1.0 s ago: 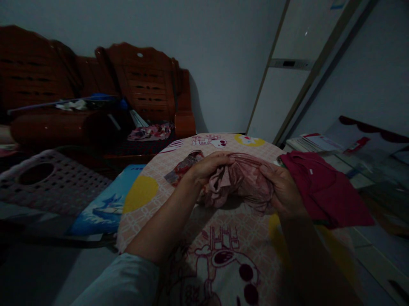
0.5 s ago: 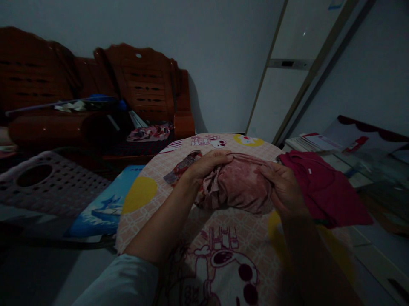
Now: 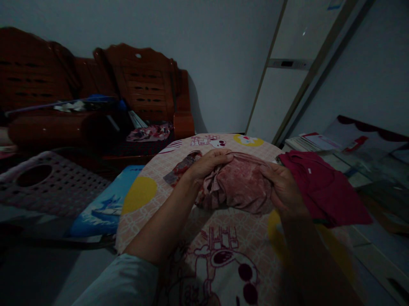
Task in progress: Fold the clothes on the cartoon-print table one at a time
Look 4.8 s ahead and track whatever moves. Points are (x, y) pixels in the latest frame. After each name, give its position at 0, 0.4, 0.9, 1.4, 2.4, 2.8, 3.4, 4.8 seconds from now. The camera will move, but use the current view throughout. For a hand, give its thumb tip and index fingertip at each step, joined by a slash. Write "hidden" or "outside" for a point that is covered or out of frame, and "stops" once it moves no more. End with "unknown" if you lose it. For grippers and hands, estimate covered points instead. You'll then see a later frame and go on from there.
pink floral shirt: (236, 182) (237, 182) (236, 182) (236, 184) (237, 180) (235, 180) (223, 187) (226, 178)
left hand: (236, 159)/(234, 162) (235, 159)/(235, 161) (235, 158)/(237, 159) (244, 169)/(240, 170) (225, 154)/(226, 156) (205, 150)/(210, 150) (194, 157)/(199, 154) (198, 153)/(197, 153)
right hand: (260, 168)/(253, 165) (260, 168)/(253, 164) (261, 167)/(253, 164) (254, 175)/(249, 172) (270, 164)/(270, 169) (276, 164)/(276, 169) (257, 179)/(255, 179) (272, 166)/(274, 166)

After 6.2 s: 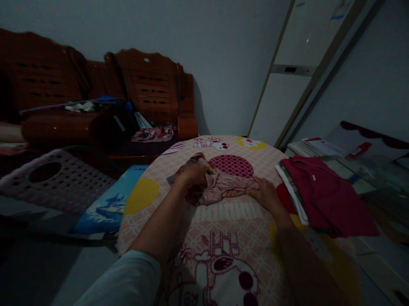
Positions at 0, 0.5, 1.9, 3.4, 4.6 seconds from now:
pink floral shirt: (224, 185) (227, 173) (251, 218) (234, 166) (229, 165)
left hand: (205, 183)/(212, 175) (215, 167)/(218, 160) (219, 206)/(225, 196) (235, 178)/(226, 185) (188, 154)/(188, 150)
right hand: (248, 190)/(251, 178) (259, 175)/(259, 176) (289, 184)/(285, 184) (257, 184)/(259, 181) (293, 171)/(293, 159)

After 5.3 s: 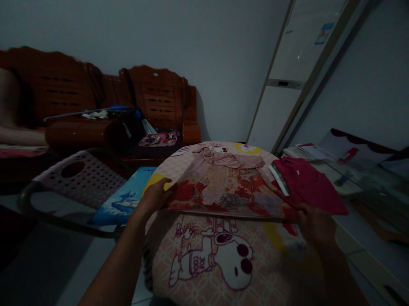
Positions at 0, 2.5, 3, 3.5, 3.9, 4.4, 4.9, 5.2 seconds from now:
pink floral shirt: (229, 185) (225, 191) (226, 191) (224, 191) (223, 191) (223, 191) (237, 185) (243, 186)
left hand: (170, 191)/(171, 182) (193, 163)/(195, 162) unknown
right hand: (299, 209)/(295, 207) (227, 194)/(227, 185) stops

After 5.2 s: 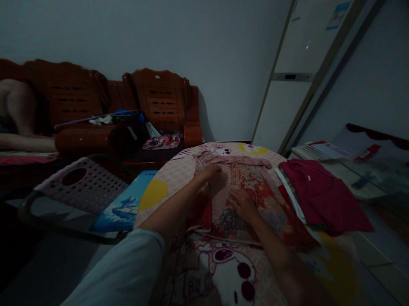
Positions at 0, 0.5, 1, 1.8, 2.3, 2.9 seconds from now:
left hand: (219, 175)/(220, 175) (226, 153)/(226, 143) (198, 159)/(199, 157) (220, 156)/(224, 156) (229, 160)/(234, 152) (212, 166)/(211, 162)
right hand: (230, 200)/(227, 193) (232, 199)/(227, 193) (214, 227)/(205, 226) (221, 233)/(216, 239) (225, 232)/(220, 237) (222, 220)/(221, 216)

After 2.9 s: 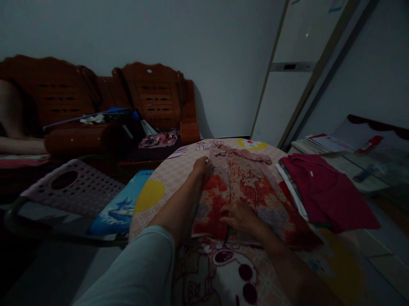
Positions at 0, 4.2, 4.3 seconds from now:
left hand: (210, 164)/(209, 160) (230, 159)/(233, 156) (227, 164)/(230, 160)
right hand: (222, 220)/(220, 216) (252, 194)/(246, 189) (259, 190)/(255, 188)

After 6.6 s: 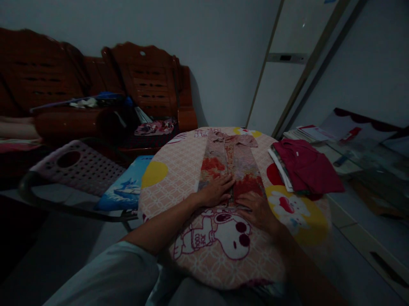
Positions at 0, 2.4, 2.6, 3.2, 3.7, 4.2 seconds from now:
pink floral shirt: (230, 167) (233, 175) (234, 183) (232, 194) stops
right hand: (238, 211)/(234, 204) (241, 210)/(259, 213) (245, 223)/(257, 226) (252, 157)/(248, 158) (255, 152)/(255, 152) (253, 150)/(252, 149)

